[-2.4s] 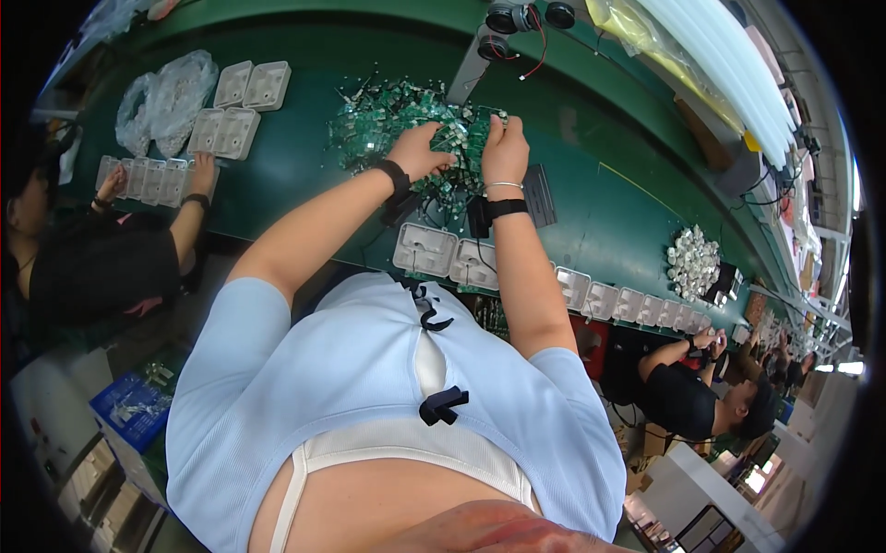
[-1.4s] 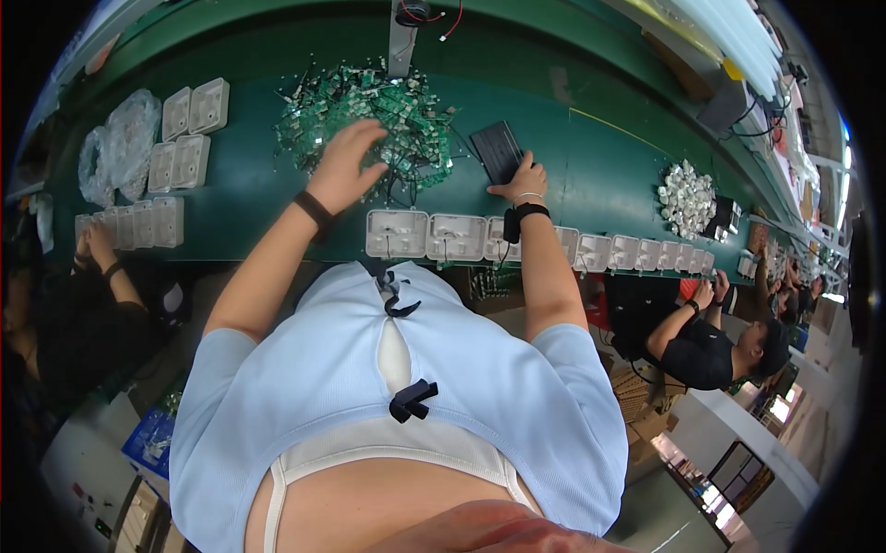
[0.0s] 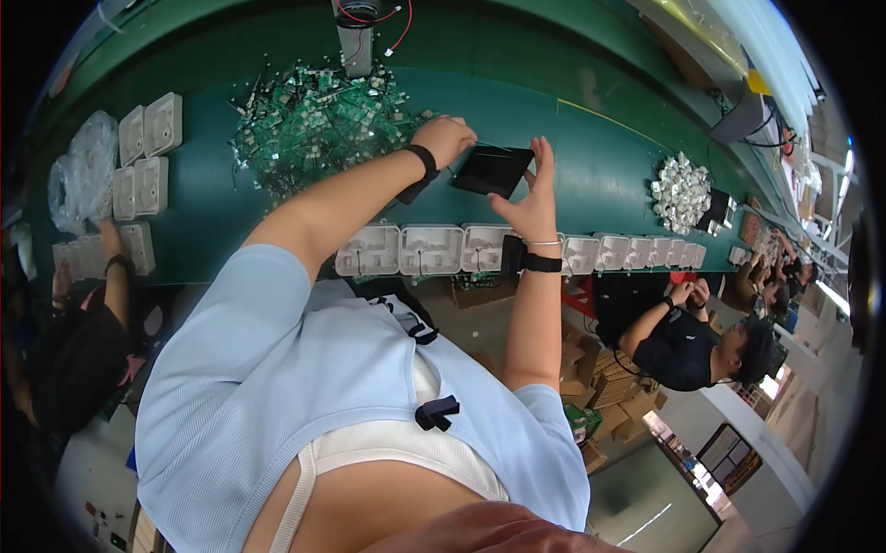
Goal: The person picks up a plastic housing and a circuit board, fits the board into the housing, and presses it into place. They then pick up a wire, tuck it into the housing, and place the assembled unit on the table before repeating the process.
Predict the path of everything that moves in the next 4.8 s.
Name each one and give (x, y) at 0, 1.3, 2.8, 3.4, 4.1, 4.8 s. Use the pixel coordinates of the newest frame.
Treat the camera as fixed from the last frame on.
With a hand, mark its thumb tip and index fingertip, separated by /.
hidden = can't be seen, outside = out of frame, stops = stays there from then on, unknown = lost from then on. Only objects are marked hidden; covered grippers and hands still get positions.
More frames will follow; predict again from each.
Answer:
black rectangular solar panel: (493, 170) (502, 182) (506, 187) (517, 178) (480, 133) (483, 135)
green circuit board with wire: hidden hidden hidden hidden (367, 198) (464, 272)
left hand: (467, 141)/(469, 141) (493, 161)/(491, 159) (468, 162)/(472, 153) (473, 158)/(474, 157) (355, 183)/(361, 194) (442, 286)/(436, 286)
right hand: (496, 194)/(541, 137) (508, 211)/(560, 144) (510, 223)/(560, 154) (527, 212)/(591, 157) (478, 160)/(524, 145) (456, 279)/(446, 275)

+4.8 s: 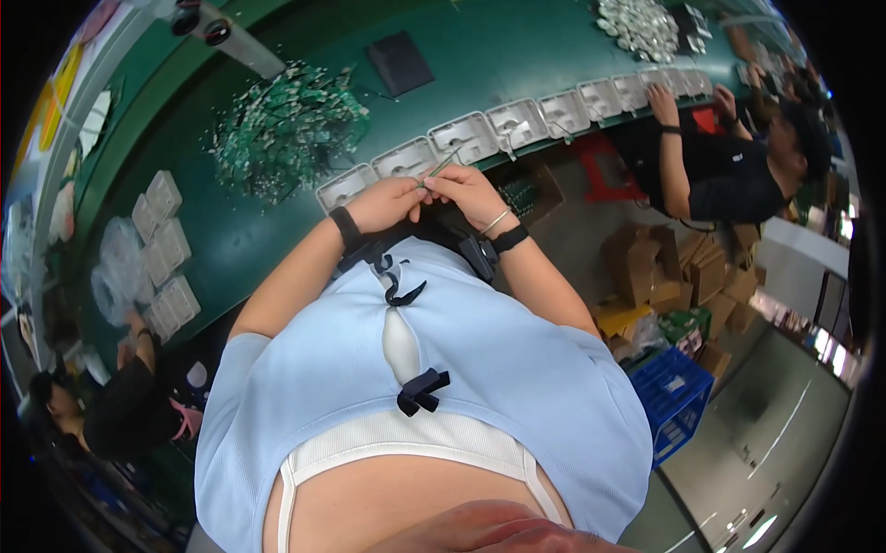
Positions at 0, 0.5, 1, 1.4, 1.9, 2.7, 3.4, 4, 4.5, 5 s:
white plastic housing: (172, 245) (172, 245) (172, 245) (172, 245) (169, 244) (243, 245) (217, 261) (172, 244) stops
white plastic housing: (156, 263) (156, 263) (156, 263) (156, 263) (153, 267) (198, 257) (170, 285) stops
green circuit board with wire: hidden hidden hidden hidden hidden hidden (298, 93) (181, 179) (190, 195) (186, 198)
left hand: (423, 192)/(424, 199) (342, 206)/(344, 189) (271, 256)/(273, 248) (222, 279)/(204, 287) (201, 240)/(174, 247) (270, 271)/(248, 252) (245, 281)/(217, 258) (205, 261)/(152, 244) stops
right hand: (430, 177)/(422, 180) (502, 205)/(498, 205) (483, 213)/(483, 211) (484, 221)/(484, 223) (413, 220)/(415, 224) (311, 98)/(322, 107) (303, 88)/(304, 90) (185, 229)/(179, 227) (190, 237)/(182, 233) (186, 236)/(178, 238)

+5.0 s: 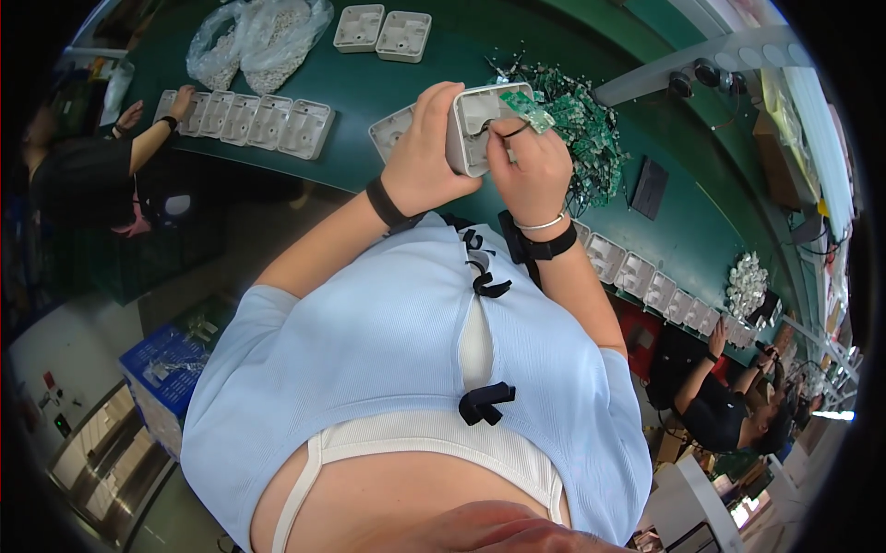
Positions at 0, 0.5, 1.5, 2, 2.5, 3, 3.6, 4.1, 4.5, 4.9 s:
white plastic housing: (493, 129) (498, 133) (486, 146) (484, 147) (488, 200) (512, 212) (503, 210) stops
white plastic housing: (392, 133) (392, 133) (392, 133) (392, 133) (392, 133) (410, 126) (408, 121) (450, 110) (454, 109) (461, 111)
green circuit board with wire: (527, 111) (506, 94) (484, 189) (480, 194) (472, 233) (499, 243) (499, 243) hidden hidden hidden
green circuit board with wire: hidden hidden hidden hidden hidden hidden (571, 165) (554, 135) (531, 130) (503, 125)
left hand: (477, 167)/(464, 87) (476, 174)/(469, 89) (463, 183)/(464, 102) (462, 180)/(463, 106) (439, 213)/(466, 168) (398, 173)/(390, 112) (397, 162)/(379, 104) (445, 164)/(443, 87) (456, 169)/(451, 89) (462, 169)/(456, 90)
right hand: (497, 134)/(495, 127) (507, 151)/(504, 133) (487, 202)/(489, 186) (477, 192)/(484, 181) (470, 232)/(470, 224) (503, 234)/(504, 225) (579, 163)/(577, 162) (524, 147)/(524, 141) (481, 149)/(487, 141) (471, 152)/(474, 145)

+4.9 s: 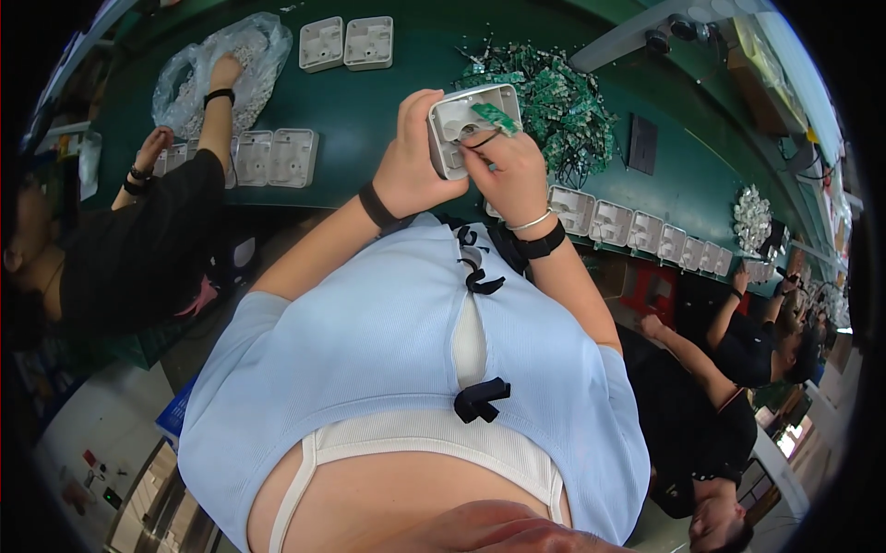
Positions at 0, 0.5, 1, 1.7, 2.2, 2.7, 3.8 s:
white plastic housing: (475, 130) (472, 133) (461, 114) (470, 102) (481, 133) (555, 163) (681, 199)
white plastic housing: (368, 43) (368, 43) (368, 43) (368, 43) (368, 43) (367, 40) (416, 142)
white plastic housing: (321, 44) (321, 44) (321, 44) (321, 44) (321, 44) (320, 41) (371, 124)
green circuit board with wire: (494, 118) (493, 113) (496, 133) (484, 146) (485, 166) hidden hidden
left hand: (464, 169)/(443, 93) (455, 174)/(444, 94) (451, 157)/(434, 82) (461, 149)/(431, 77) (462, 170)/(449, 105) (389, 69)/(343, 46) (406, 176)/(377, 156)
right hand: (469, 151)/(470, 143) (510, 135)/(518, 123) (495, 145)/(496, 130) (488, 161)/(489, 147) (489, 170)/(487, 162) (539, 199)/(540, 196) (678, 212)/(675, 211)

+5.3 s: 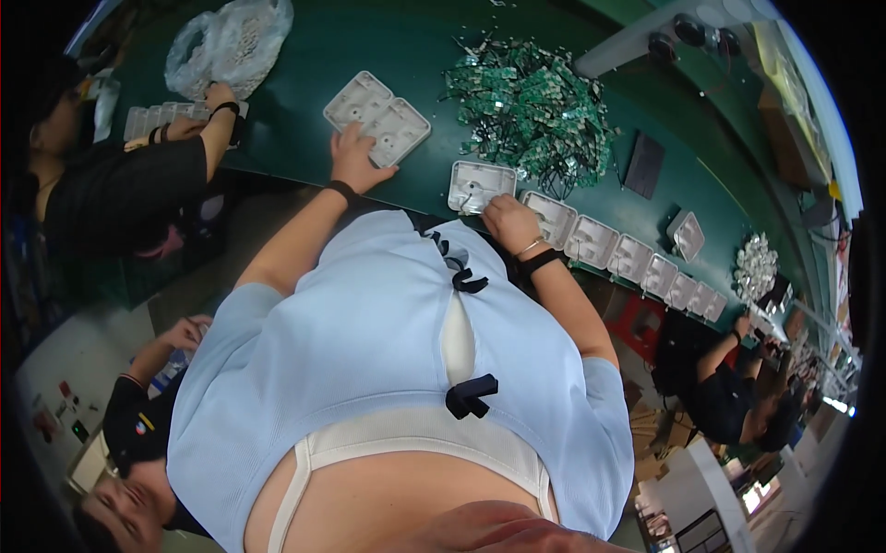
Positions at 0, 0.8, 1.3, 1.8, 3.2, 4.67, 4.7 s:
white plastic housing: (396, 133) (416, 136) (407, 133) (396, 123) (448, 104) (433, 108) (433, 107)
white plastic housing: (359, 105) (380, 105) stops
green circuit board with wire: hidden (504, 115) (491, 112) (535, 87) (522, 92) (440, 157) (440, 158)
left hand: (392, 170)/(374, 144) (405, 178)/(391, 152) (395, 175)/(386, 144) (389, 165)/(377, 134) (440, 150)/(424, 71) (421, 152)/(407, 73) (420, 153)/(406, 73)
right hand: (484, 218)/(491, 220) (497, 127)/(505, 124) (495, 117)/(501, 115) (520, 105)/(525, 108) (489, 120)/(492, 112) (460, 159)/(458, 144) (458, 164)/(456, 149)

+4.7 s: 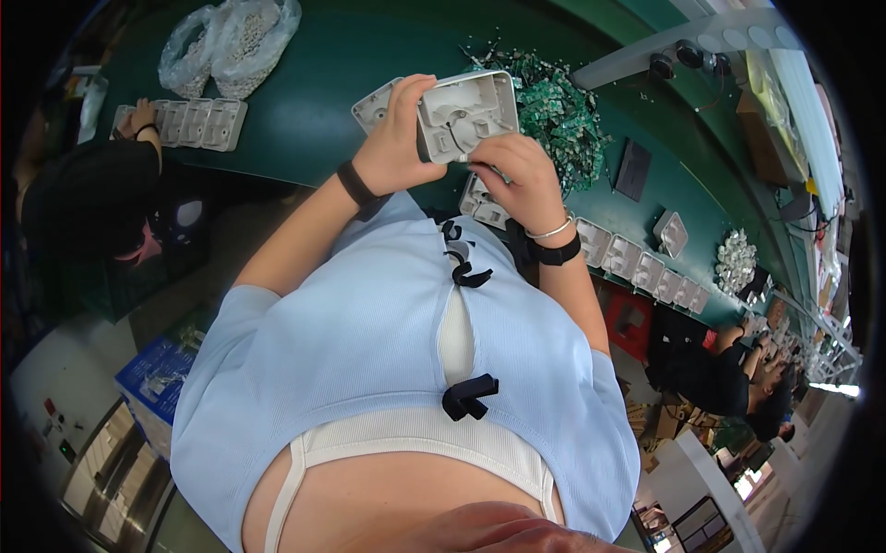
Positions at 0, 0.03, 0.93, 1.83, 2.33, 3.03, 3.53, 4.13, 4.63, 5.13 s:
white plastic housing: (485, 202) (485, 202) (485, 202) (485, 202) (485, 202) (491, 194) (556, 220) (626, 255) (642, 259) (642, 259)
white plastic housing: (468, 116) (468, 116) (500, 138) (646, 202) (654, 216) (661, 222) stops
white plastic housing: hidden hidden (550, 223) (550, 223) (550, 223) (548, 220) (603, 246) (664, 274) stops
white plastic housing: (591, 242) (591, 242) (591, 242) (591, 242) (591, 242) (592, 243) (637, 266) (685, 285) stops
white plastic housing: (620, 257) (620, 257) (620, 257) (620, 257) (620, 257) (628, 260) (663, 281) (701, 293) stops
green circuit board with wire: hidden hidden hidden (457, 216) (457, 216) (454, 209) (521, 233) (605, 273) (618, 275) hidden
green circuit board with wire: (471, 163) (470, 165) (484, 178) hidden hidden (663, 254) (663, 254) (663, 254) hidden hidden
left hand: (440, 157)/(435, 79) (439, 158)/(435, 80) (462, 175)/(473, 101) (432, 210)/(423, 181) (438, 209)/(421, 178) (440, 200)/(439, 176) (511, 224)/(518, 205) (607, 271)/(605, 257) (578, 250)/(583, 236) (379, 144)/(349, 96)
right hand: (481, 166)/(482, 151) (478, 170)/(479, 156) (492, 185)/(492, 173) (636, 216)/(636, 215) (645, 231)/(644, 229) (584, 246)/(587, 249) (625, 267)/(626, 270) (665, 293)/(671, 291) (603, 299)/(606, 296) (545, 170)/(542, 156)

